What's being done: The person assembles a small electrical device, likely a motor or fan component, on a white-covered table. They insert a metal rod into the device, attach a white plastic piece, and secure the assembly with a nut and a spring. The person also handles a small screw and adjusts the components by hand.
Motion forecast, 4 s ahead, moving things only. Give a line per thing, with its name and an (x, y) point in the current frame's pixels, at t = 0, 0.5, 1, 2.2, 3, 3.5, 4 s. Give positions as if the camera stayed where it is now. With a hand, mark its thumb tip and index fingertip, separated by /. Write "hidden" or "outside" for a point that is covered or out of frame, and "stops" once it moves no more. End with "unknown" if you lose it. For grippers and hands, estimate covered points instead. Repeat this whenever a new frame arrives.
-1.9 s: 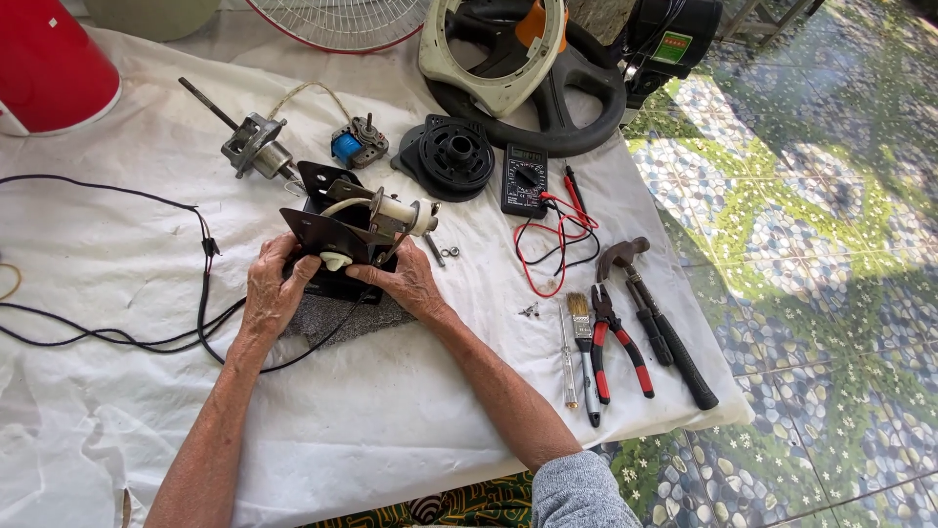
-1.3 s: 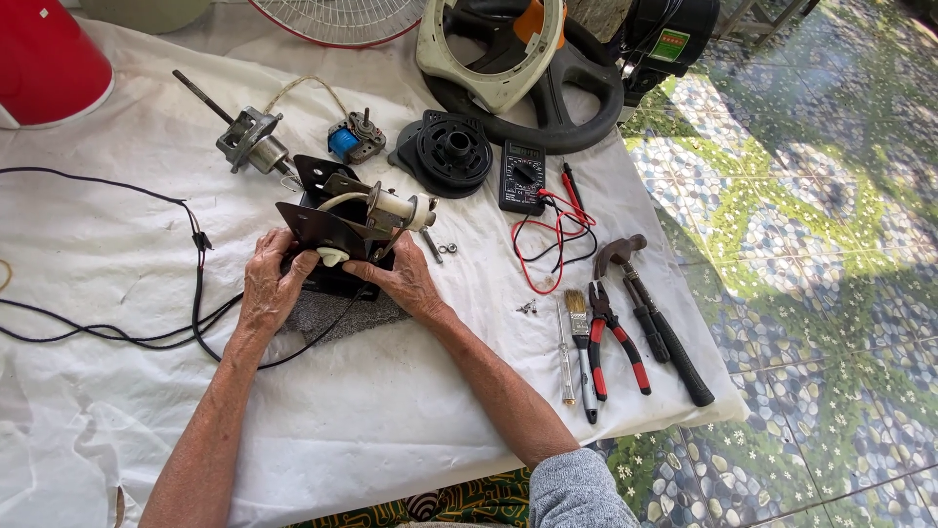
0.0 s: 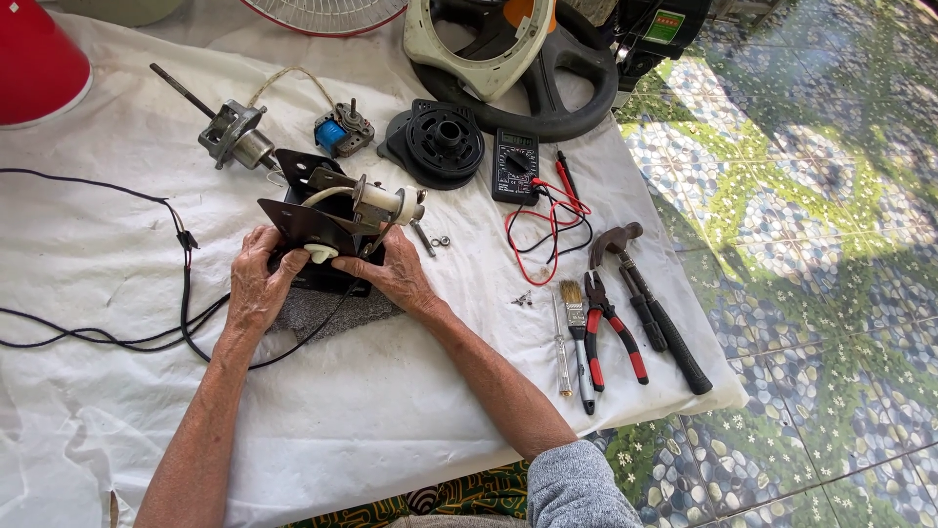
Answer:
black fan base housing with white knob: (317, 232) (313, 232) (314, 247) (324, 258) (328, 259) stops
black power cord with plug: (186, 241) (186, 241) (186, 241) (186, 241) (222, 323) (204, 308) (204, 308)
left hand: (306, 247)/(297, 241) (268, 238)/(285, 233) (258, 253)/(289, 230) (303, 265)/(287, 236) (325, 259)/(293, 254) (334, 257)/(298, 248) (339, 267)/(298, 238)
right hand: (327, 260)/(356, 202) (328, 264)/(354, 224) (326, 273)/(345, 226) (352, 280)/(369, 238) (369, 311)/(370, 311) (390, 288)/(371, 288) (445, 243)/(441, 230)

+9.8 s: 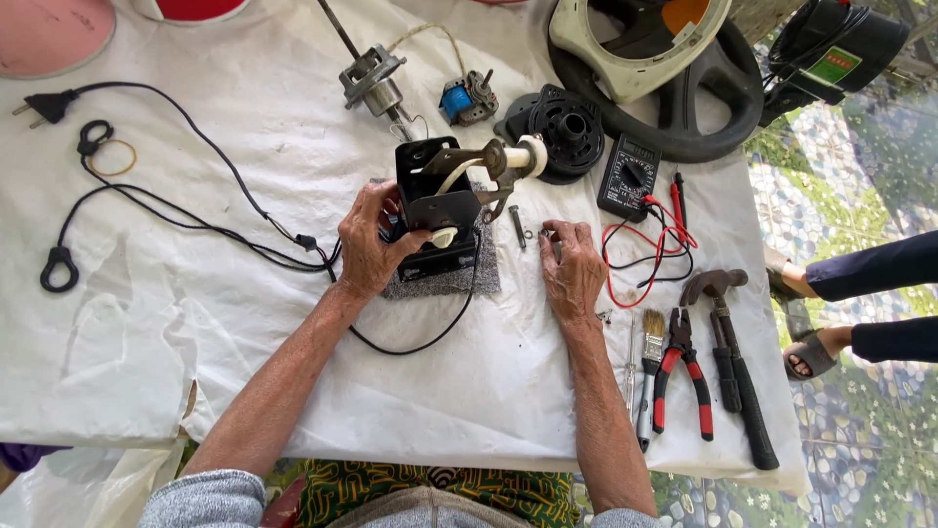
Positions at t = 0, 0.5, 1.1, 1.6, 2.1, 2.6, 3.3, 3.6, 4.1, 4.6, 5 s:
metal pivot bracket with white plastic piece: (504, 160) (504, 160) (504, 160) (504, 160) (504, 160) (506, 156) (467, 145) (456, 149) (457, 148) (466, 152) (481, 148)
left hand: (432, 233)/(402, 185) (434, 231)/(405, 182) (428, 228)/(400, 193) (428, 228)/(399, 189) (428, 231)/(397, 187) (438, 236)/(396, 182) (440, 237)/(384, 173) stops
right hand: (542, 235)/(546, 226) (542, 236)/(545, 227) (542, 236)/(546, 228) (529, 232)/(524, 231) (458, 252)/(468, 189) (521, 174)/(511, 140) (484, 157)/(481, 123) (468, 166)/(475, 116) (450, 158)/(470, 123) (462, 160)/(480, 119) (480, 156)/(491, 112)

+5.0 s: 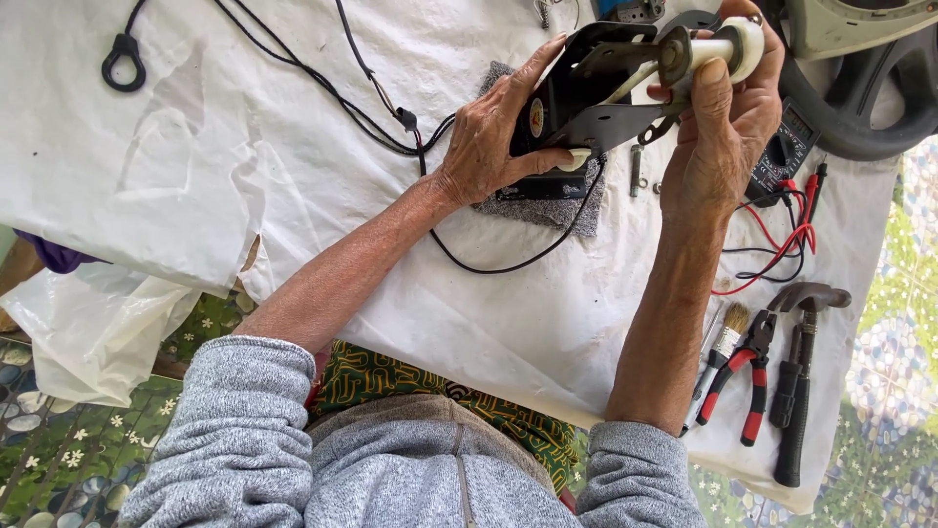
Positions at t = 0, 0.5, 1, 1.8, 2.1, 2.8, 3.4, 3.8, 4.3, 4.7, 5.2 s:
metal pivot bracket with white plastic piece: (701, 56) (709, 65) (725, 57) (743, 63) (740, 63) (734, 60) (731, 58) (727, 58) (730, 60) stops
left hand: (579, 158)/(549, 47) (572, 154)/(555, 70) (576, 149)/(550, 77) (572, 151)/(554, 73) stops
right hand: (713, 65)/(734, 8) (710, 67)/(744, 18) (692, 72)/(734, 13) (686, 96)/(752, 5) (684, 90)/(744, 4) (639, 130)/outside stops

